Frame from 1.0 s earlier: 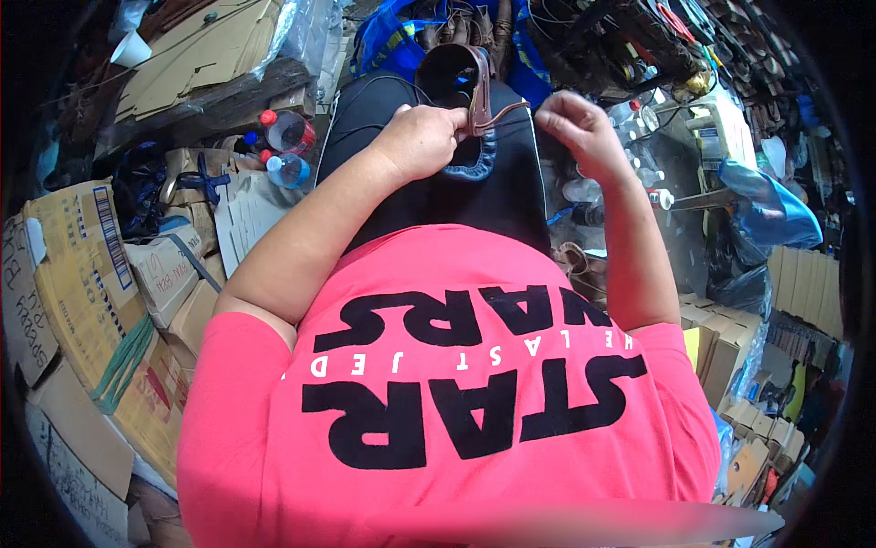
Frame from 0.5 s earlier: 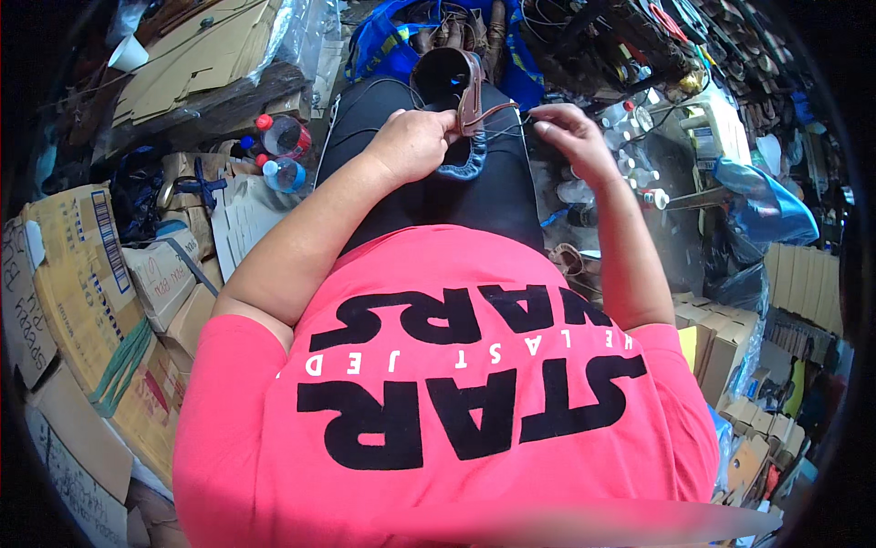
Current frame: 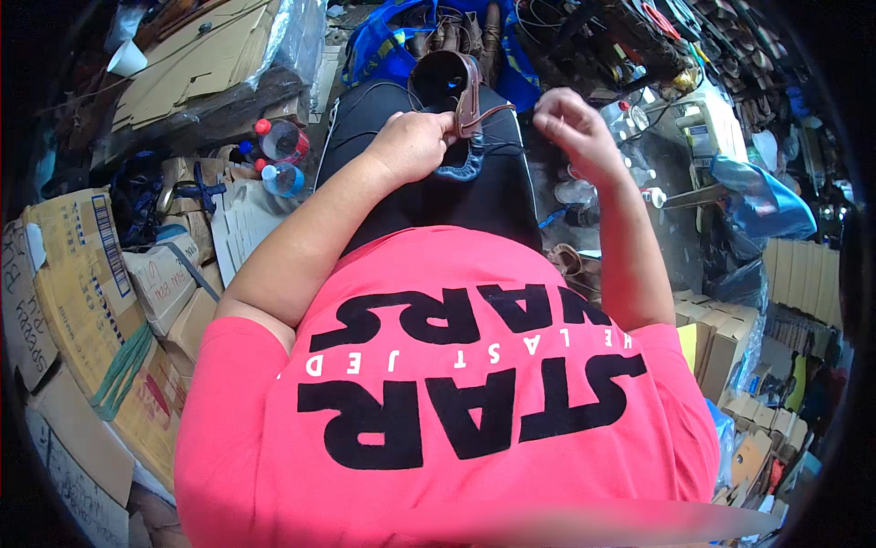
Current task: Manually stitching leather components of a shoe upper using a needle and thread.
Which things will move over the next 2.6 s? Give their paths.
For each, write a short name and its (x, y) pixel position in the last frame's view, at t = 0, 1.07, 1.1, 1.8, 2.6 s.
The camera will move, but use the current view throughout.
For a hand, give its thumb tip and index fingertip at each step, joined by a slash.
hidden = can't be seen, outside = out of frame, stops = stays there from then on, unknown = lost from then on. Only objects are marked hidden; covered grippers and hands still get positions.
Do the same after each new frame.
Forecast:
dark stitching thread with needle: (506, 140) (509, 128) (507, 129) (496, 132) (482, 146)
left hand: (447, 137)/(461, 130) (453, 140)/(462, 129) (453, 140)/(461, 129) (395, 157)/(409, 152) (421, 180)/(424, 190)
right hand: (535, 122)/(539, 120) (527, 113)/(530, 107) (529, 110)/(532, 103) (535, 132)/(525, 130) (602, 106)/(579, 118)

